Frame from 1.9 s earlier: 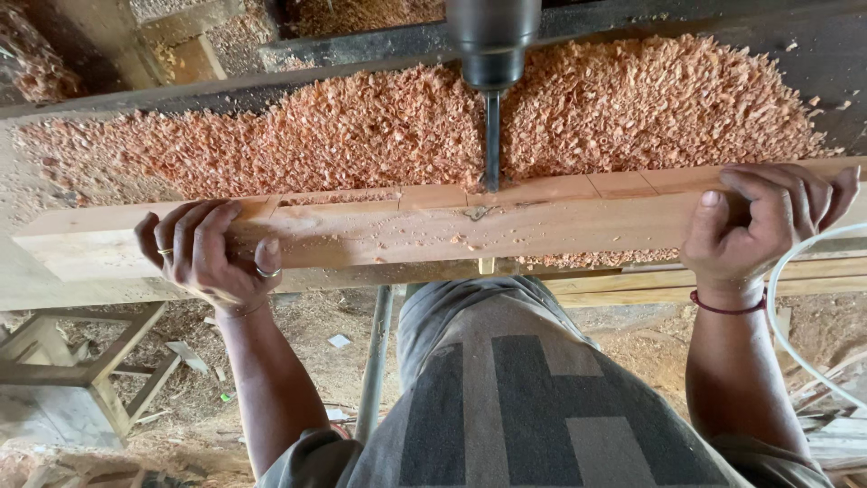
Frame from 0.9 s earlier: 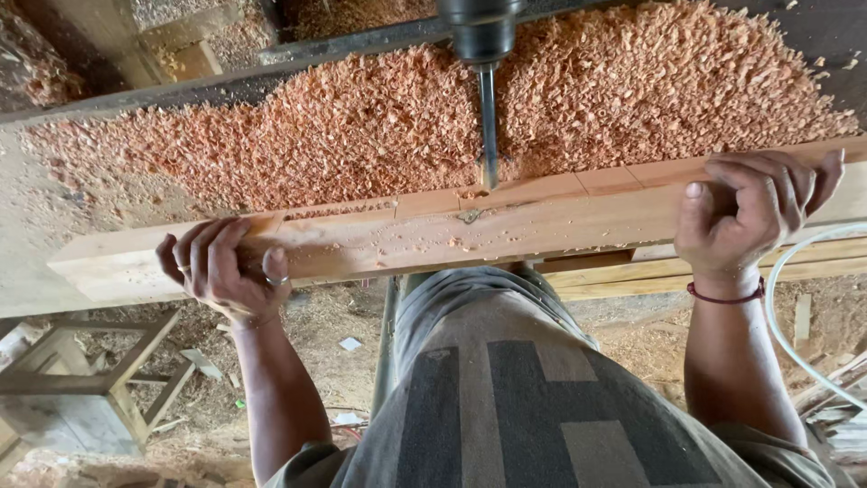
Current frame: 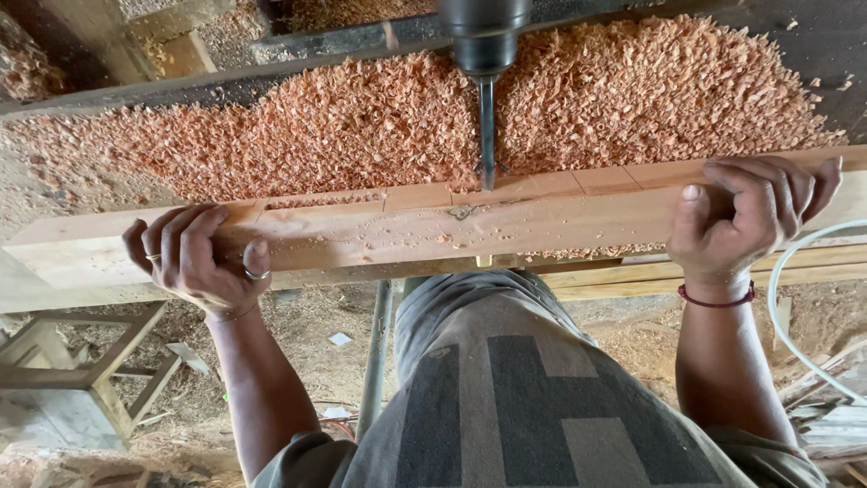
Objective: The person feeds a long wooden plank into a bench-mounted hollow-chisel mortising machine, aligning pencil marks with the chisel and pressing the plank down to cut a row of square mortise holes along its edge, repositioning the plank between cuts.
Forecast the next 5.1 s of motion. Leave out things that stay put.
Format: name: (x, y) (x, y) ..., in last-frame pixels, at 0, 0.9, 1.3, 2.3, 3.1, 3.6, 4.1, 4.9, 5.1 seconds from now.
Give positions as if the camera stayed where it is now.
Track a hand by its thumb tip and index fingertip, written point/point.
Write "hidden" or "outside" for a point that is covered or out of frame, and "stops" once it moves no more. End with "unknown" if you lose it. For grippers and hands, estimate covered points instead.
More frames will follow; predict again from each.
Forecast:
long pale wooden plank: (497, 221) (495, 233) (491, 230) (489, 217) (484, 230) (481, 231) (480, 224) (479, 205) (482, 222)
left hand: (256, 240)/(225, 218) (262, 252)/(236, 229) (256, 253)/(229, 231) (244, 235)/(215, 213) (253, 254)/(225, 231) (248, 252)/(217, 230) (240, 246)/(211, 224) (223, 226)/(195, 196) (245, 245)/(210, 218)
right hand: (694, 177)/(706, 177) (688, 179)/(699, 176) (677, 196)/(690, 190) (682, 174)/(696, 172) (670, 187)/(683, 183) (667, 192)/(678, 186) (665, 188)/(679, 182) (678, 177)/(690, 172) (667, 180)/(682, 175)

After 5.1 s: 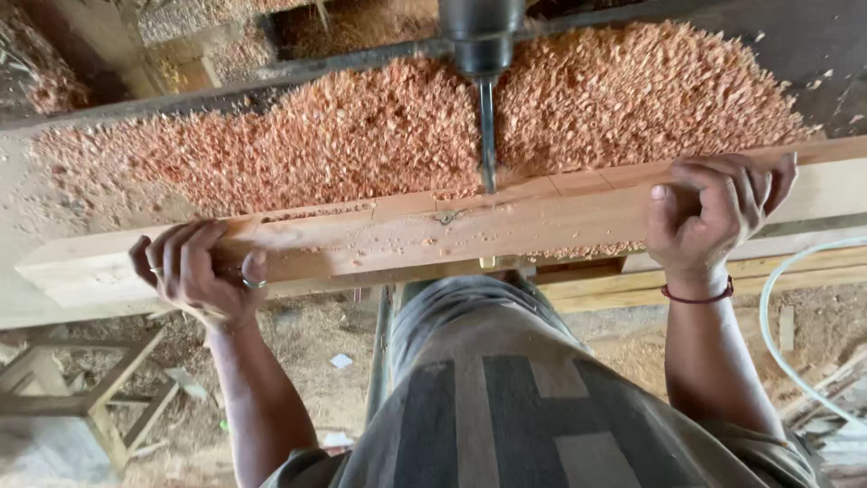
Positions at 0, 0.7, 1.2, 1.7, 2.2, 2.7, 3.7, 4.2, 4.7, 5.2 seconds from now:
long pale wooden plank: (484, 225) (477, 235) (474, 228) (472, 212) (473, 240) (466, 236) (463, 229) (461, 213) (460, 240) (459, 240)
left hand: (255, 253)/(221, 230) (250, 262)/(220, 241) (243, 257)/(213, 238) (230, 240)/(198, 215) (251, 269)/(223, 248) (244, 265)/(213, 245) (233, 256)/(200, 238) (218, 242)/(191, 215) (237, 269)/(207, 245) (235, 272)/(204, 253)
right hand: (658, 179)/(673, 175) (652, 195)/(663, 189) (652, 190)/(663, 185) (658, 174)/(669, 170) (648, 189)/(659, 185) (642, 198)/(654, 192) (642, 184)/(654, 181) (642, 177)/(656, 168) (632, 194)/(647, 190) (632, 197)/(645, 193)

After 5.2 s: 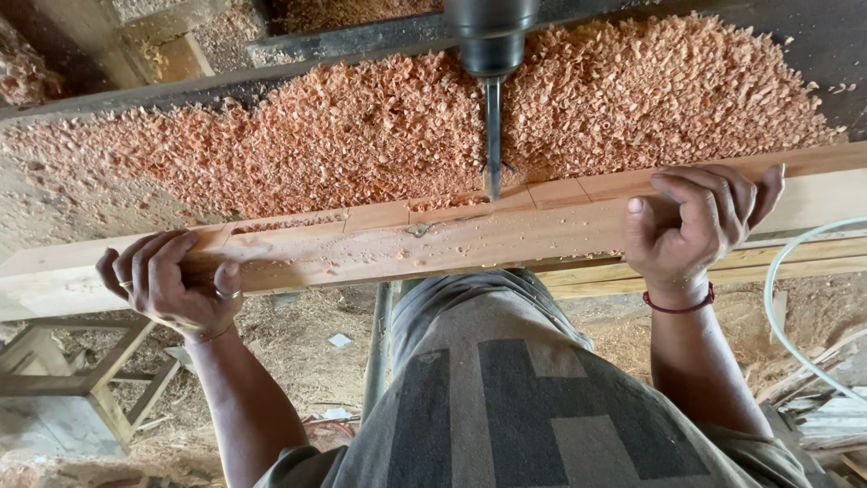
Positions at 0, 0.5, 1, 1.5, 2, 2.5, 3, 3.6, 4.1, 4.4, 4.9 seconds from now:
long pale wooden plank: (459, 236) (458, 234) (455, 224) (455, 212) (450, 238) (450, 237) (447, 235) (446, 224) (446, 218) (450, 244) (435, 240)
left hand: (227, 267)/(195, 246) (219, 266)/(188, 241) (208, 259)/(179, 228) (204, 247)/(176, 217) (221, 274)/(194, 245) (216, 270)/(186, 245) (209, 270)/(179, 244) (197, 260)/(169, 235) (198, 248)/(170, 222) (236, 276)/(208, 253) (252, 274)/(224, 244)
right hand: (641, 194)/(655, 189) (639, 190)/(653, 185) (646, 177)/(660, 176) (646, 174)/(660, 169) (634, 194)/(645, 189) (634, 192)/(646, 188) (633, 192)/(643, 186) (637, 179)/(647, 178) (644, 179)/(652, 171) (671, 212)/(693, 178) (720, 201)/(728, 184)

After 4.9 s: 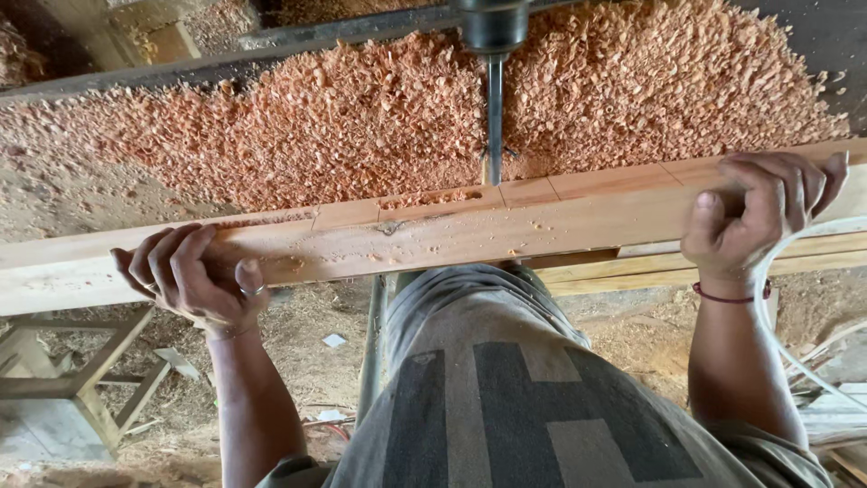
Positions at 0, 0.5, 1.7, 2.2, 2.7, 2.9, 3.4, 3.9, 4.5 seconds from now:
long pale wooden plank: (432, 230) (428, 227) (425, 221) (416, 204) (432, 229) stops
left hand: (245, 265)/(215, 235) (237, 261)/(207, 230) (236, 255)/(200, 226) (215, 231)/(178, 199) (245, 267)/(208, 235) (247, 261)/(210, 235) stops
right hand: (719, 191)/(726, 175) (711, 178)/(724, 169) (718, 177)/(730, 163) (722, 163)/(734, 153) (706, 175)/(727, 165) (711, 182)/(729, 169) (721, 183)/(736, 163) (721, 176)/(735, 159) (724, 174)/(736, 157)

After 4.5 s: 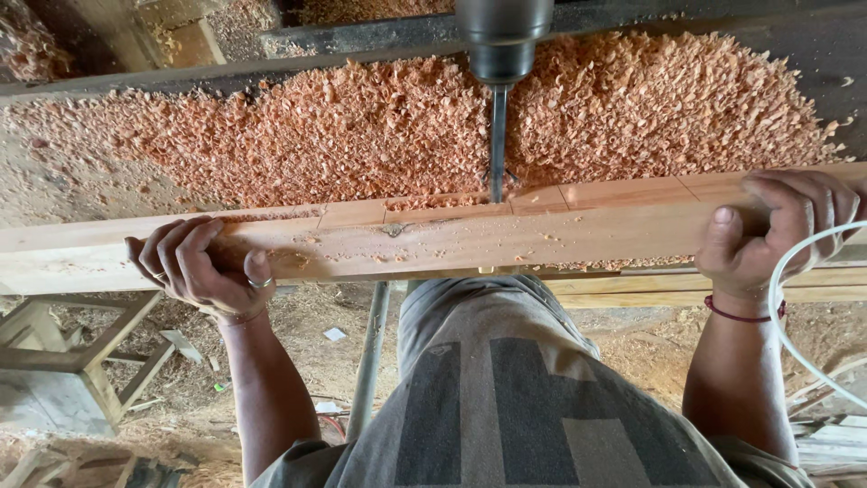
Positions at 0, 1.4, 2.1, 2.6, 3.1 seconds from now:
long pale wooden plank: (436, 235) (432, 216) (458, 127) (449, 111) (474, 126)
left hand: (256, 257)/(221, 228) (239, 232)/(205, 204) (200, 78)/(184, 89) (168, 95)/(170, 101) (176, 88)/(174, 87)
right hand: (732, 205)/(747, 188) (738, 192)/(752, 178) (709, 66)/(732, 75) (683, 31)/(707, 40) (710, 55)/(722, 63)

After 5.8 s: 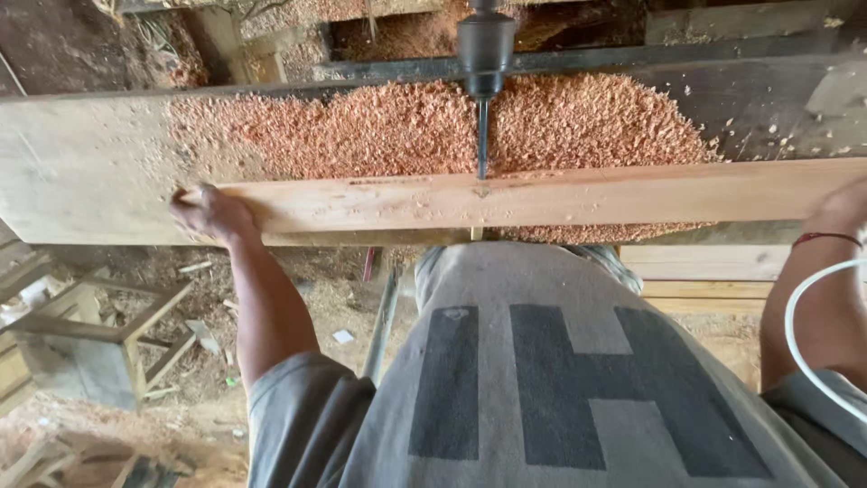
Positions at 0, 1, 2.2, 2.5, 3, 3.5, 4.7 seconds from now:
long pale wooden plank: (507, 198) (454, 193) (474, 188) (482, 189) (504, 188) stops
left hand: (191, 178)/(183, 186) (123, 163)/(114, 160) (155, 164)/(119, 187) (167, 168)/(132, 190) (191, 172)/(157, 193) (198, 175)/(173, 189) (194, 181)/(168, 193)
right hand: outside (833, 171)/outside (864, 146)/outside outside outside outside outside

